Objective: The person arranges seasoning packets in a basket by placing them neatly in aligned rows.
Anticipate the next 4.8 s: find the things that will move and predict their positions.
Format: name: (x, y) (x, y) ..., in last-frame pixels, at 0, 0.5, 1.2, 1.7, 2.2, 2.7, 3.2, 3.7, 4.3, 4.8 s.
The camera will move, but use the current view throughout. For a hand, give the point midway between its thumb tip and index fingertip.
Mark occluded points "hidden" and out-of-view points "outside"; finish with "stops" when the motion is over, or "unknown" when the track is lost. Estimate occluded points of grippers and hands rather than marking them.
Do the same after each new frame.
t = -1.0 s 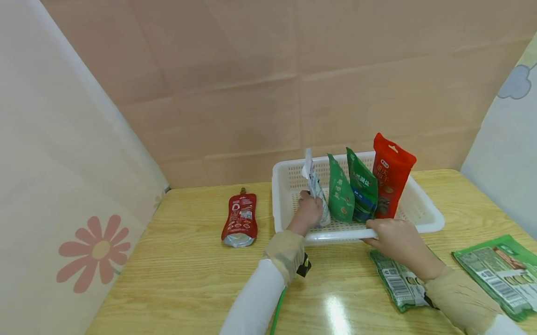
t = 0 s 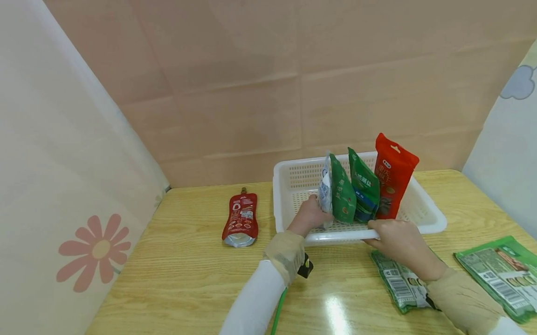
left hand: (333, 211) (329, 214) (332, 221) (332, 224) (333, 222) (322, 219) (296, 184) (265, 193) (244, 216) (241, 221)

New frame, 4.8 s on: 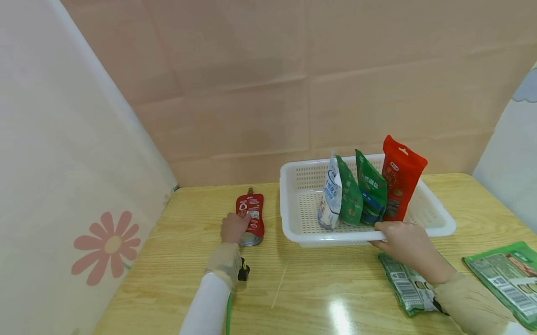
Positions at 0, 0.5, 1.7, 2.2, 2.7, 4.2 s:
red spouted sauce pouch: (250, 219) (250, 218) (250, 220) (251, 220) (249, 216) (251, 191)
left hand: (247, 220) (252, 221) (250, 220) (251, 217) (250, 215) (252, 189)

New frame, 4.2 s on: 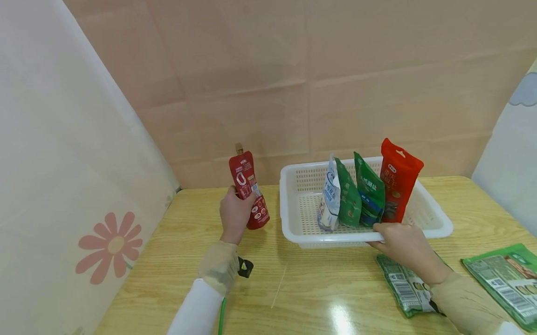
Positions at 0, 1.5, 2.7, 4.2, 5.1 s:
red spouted sauce pouch: (249, 190) (292, 183) (304, 189) (313, 196) (314, 199)
left hand: (253, 191) (298, 184) (306, 192) (313, 200) (315, 213)

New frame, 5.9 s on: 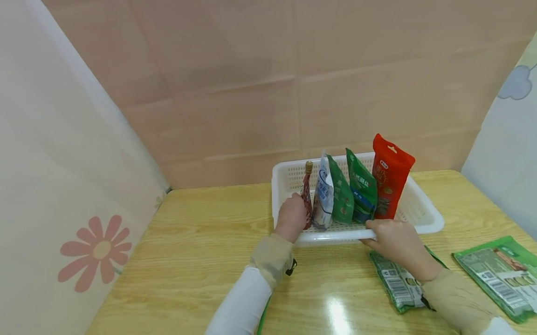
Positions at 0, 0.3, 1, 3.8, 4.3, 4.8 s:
green soup mix packet: (503, 276) (503, 276) (503, 276) hidden hidden (509, 261)
left hand: (304, 209) (307, 211) (321, 245) (312, 242) stops

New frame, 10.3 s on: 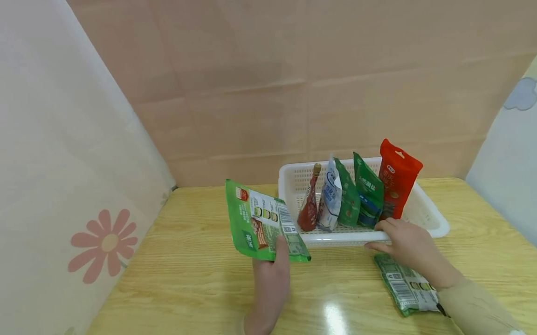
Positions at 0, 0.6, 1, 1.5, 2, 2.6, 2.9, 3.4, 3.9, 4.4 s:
green soup mix packet: (265, 223) (288, 190) (303, 184) (307, 187) (309, 193) (309, 196) (309, 196) (309, 197) (309, 196) (306, 200)
left hand: (278, 226) (290, 192) (301, 191) (307, 201) (309, 207) (312, 208) (312, 209) (312, 210) (304, 201) (312, 231)

